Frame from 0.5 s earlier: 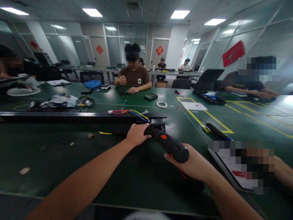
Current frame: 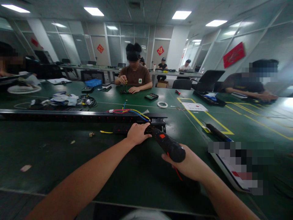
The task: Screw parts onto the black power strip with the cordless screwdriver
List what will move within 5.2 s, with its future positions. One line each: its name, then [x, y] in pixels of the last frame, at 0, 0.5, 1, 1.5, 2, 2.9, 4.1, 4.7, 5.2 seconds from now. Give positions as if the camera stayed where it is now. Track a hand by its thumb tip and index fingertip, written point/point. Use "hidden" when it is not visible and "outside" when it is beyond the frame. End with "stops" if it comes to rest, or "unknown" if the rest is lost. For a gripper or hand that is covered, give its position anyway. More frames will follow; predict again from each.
black and orange cordless screwdriver: [171, 147] [174, 146] [174, 146] [170, 142] [172, 142] [171, 142] [175, 139] [178, 138] [178, 138]
right hand: [162, 156]/[169, 159] [164, 155]/[170, 157] [164, 156]/[168, 157] [162, 153]/[167, 154] [164, 154]/[168, 155] [163, 154]/[168, 155] [161, 147]/[167, 150] [166, 148]/[168, 148] [167, 149]/[169, 149]

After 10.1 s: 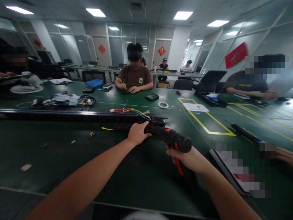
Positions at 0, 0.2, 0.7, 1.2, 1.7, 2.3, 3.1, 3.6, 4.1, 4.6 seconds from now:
black end module with coloured wires: [157, 122] [157, 122] [157, 122] [157, 122] [157, 122] [157, 122] [159, 122] [156, 121] [154, 104] [153, 112]
left hand: [151, 134]/[149, 123] [151, 134]/[149, 123] [151, 134]/[148, 123] [151, 134]/[149, 123] [151, 133]/[149, 123] [153, 130]/[149, 129] [155, 124]/[158, 118] [153, 120]/[156, 117] [151, 104]/[151, 102] [151, 112]/[152, 110]
right hand: [166, 152]/[167, 150] [167, 152]/[168, 151] [167, 152]/[168, 151] [167, 152]/[168, 151] [167, 152]/[166, 149] [171, 155]/[171, 152] [172, 155]/[172, 152] stops

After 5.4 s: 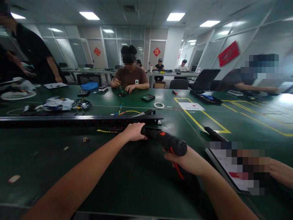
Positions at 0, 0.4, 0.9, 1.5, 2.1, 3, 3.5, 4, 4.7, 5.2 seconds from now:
black and orange cordless screwdriver: [173, 144] [172, 143] [174, 142] [172, 142] [169, 141] [168, 139] [167, 140] [166, 140] stops
left hand: [147, 139]/[146, 127] [147, 137]/[146, 131] [148, 138]/[147, 127] [146, 133]/[145, 122] stops
right hand: [166, 156]/[165, 153] [165, 157]/[165, 153] [165, 155]/[165, 151] [164, 154]/[164, 150] [162, 151]/[162, 147] [161, 150]/[162, 146] [159, 151]/[163, 150] [160, 151]/[164, 151] [160, 152]/[162, 151] [159, 153]/[160, 151]

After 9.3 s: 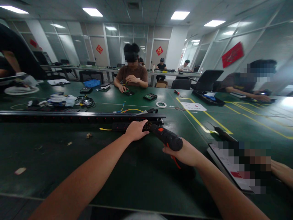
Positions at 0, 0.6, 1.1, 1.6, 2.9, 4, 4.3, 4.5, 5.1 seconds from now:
black and orange cordless screwdriver: [169, 139] [169, 140] [169, 140] [169, 140] [171, 138] [176, 134] stops
right hand: [164, 151]/[166, 149] [165, 151]/[166, 149] [165, 151]/[166, 149] [164, 151]/[166, 149] [165, 151]/[165, 147] [167, 146]/[167, 143] stops

